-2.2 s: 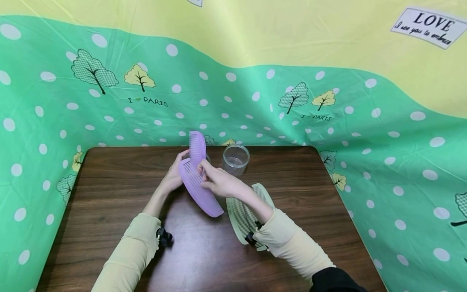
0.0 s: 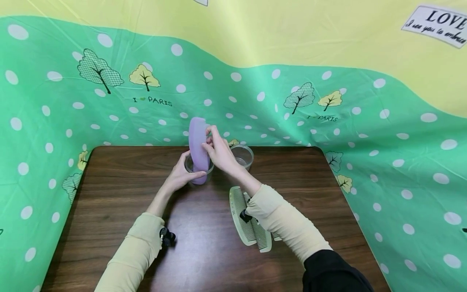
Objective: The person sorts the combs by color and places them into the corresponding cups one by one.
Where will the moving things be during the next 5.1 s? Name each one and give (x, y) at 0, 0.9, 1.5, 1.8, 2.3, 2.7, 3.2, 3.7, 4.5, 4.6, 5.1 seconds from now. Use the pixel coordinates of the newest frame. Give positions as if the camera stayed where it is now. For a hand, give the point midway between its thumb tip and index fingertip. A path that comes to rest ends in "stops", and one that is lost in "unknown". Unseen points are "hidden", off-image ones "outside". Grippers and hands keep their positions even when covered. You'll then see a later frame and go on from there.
purple comb: (198, 146) (196, 154) (195, 157) stops
left hand: (205, 161) (204, 161) (204, 161) (204, 162) (205, 161) (204, 160) (202, 159) (201, 152) (240, 149) (240, 148) (245, 149)
right hand: (210, 139) (207, 148) (208, 151) (210, 150) (216, 151) (222, 152) (233, 161) (238, 167) (243, 175) (243, 176) (247, 181)

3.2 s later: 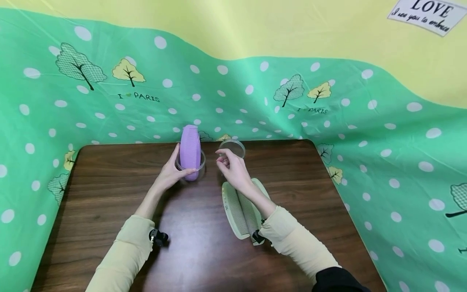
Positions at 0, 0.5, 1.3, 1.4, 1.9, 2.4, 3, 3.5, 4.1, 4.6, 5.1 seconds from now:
clear plastic cup: (232, 153) (232, 153) (232, 153) (232, 153) (232, 153) (232, 156) (232, 156) (232, 156) (232, 156) (231, 158) (230, 163)
left hand: (192, 155) (190, 148) (230, 144) (231, 143) (235, 145) (236, 147) (235, 150) (236, 151) (236, 151) (236, 153) (236, 157)
right hand: (223, 157) (229, 162) (234, 171) (234, 171) (238, 176) (236, 186) (235, 195) (234, 201) (234, 204) (235, 201) (238, 203)

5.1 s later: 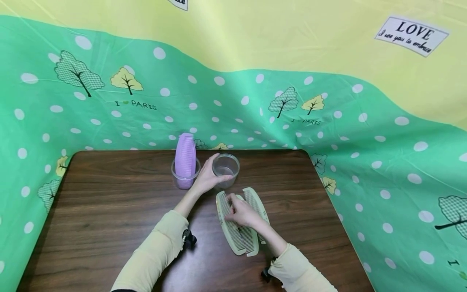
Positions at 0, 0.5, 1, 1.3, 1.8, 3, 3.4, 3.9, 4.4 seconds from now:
light green comb with printed pattern: (228, 224) (231, 224) (234, 205) (237, 186) (241, 161) (230, 164) (229, 167) stops
clear plastic cup: (225, 170) (225, 174) (225, 177) (224, 179) stops
left hand: (231, 164) (232, 168) (230, 172) (231, 174) stops
right hand: (233, 211) (236, 212) (242, 193) (247, 175) (255, 152) (244, 155) (243, 157) (242, 161) (243, 160)

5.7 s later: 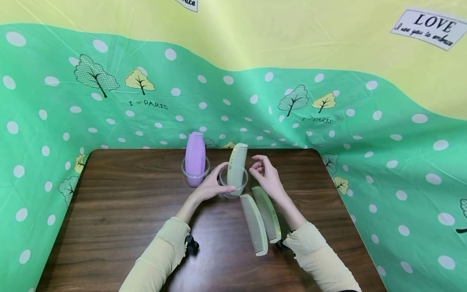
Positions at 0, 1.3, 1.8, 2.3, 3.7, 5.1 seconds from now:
right hand: (259, 163) (259, 190) (257, 198) (257, 204) (257, 212) (266, 204)

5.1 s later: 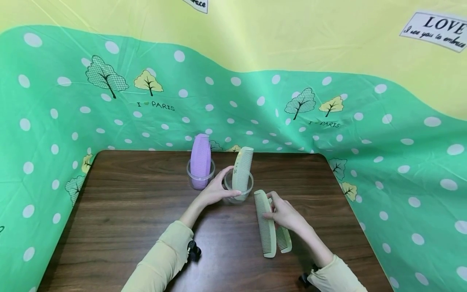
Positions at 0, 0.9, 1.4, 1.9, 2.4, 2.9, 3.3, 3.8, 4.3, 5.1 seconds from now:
light green comb: (266, 224) (268, 198) (269, 185) (269, 173) (265, 165) (258, 163) (252, 165) (249, 169) (246, 172) (245, 176)
right hand: (271, 207) (280, 184) (284, 173) (287, 166) (285, 158) (275, 156) (269, 158) (264, 161) (261, 165) (259, 170)

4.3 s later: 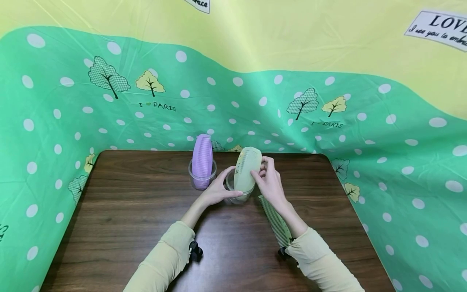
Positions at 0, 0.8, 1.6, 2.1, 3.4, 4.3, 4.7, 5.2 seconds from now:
right hand: (263, 165) (260, 170) (266, 172) (274, 181) (284, 205) (282, 216) stops

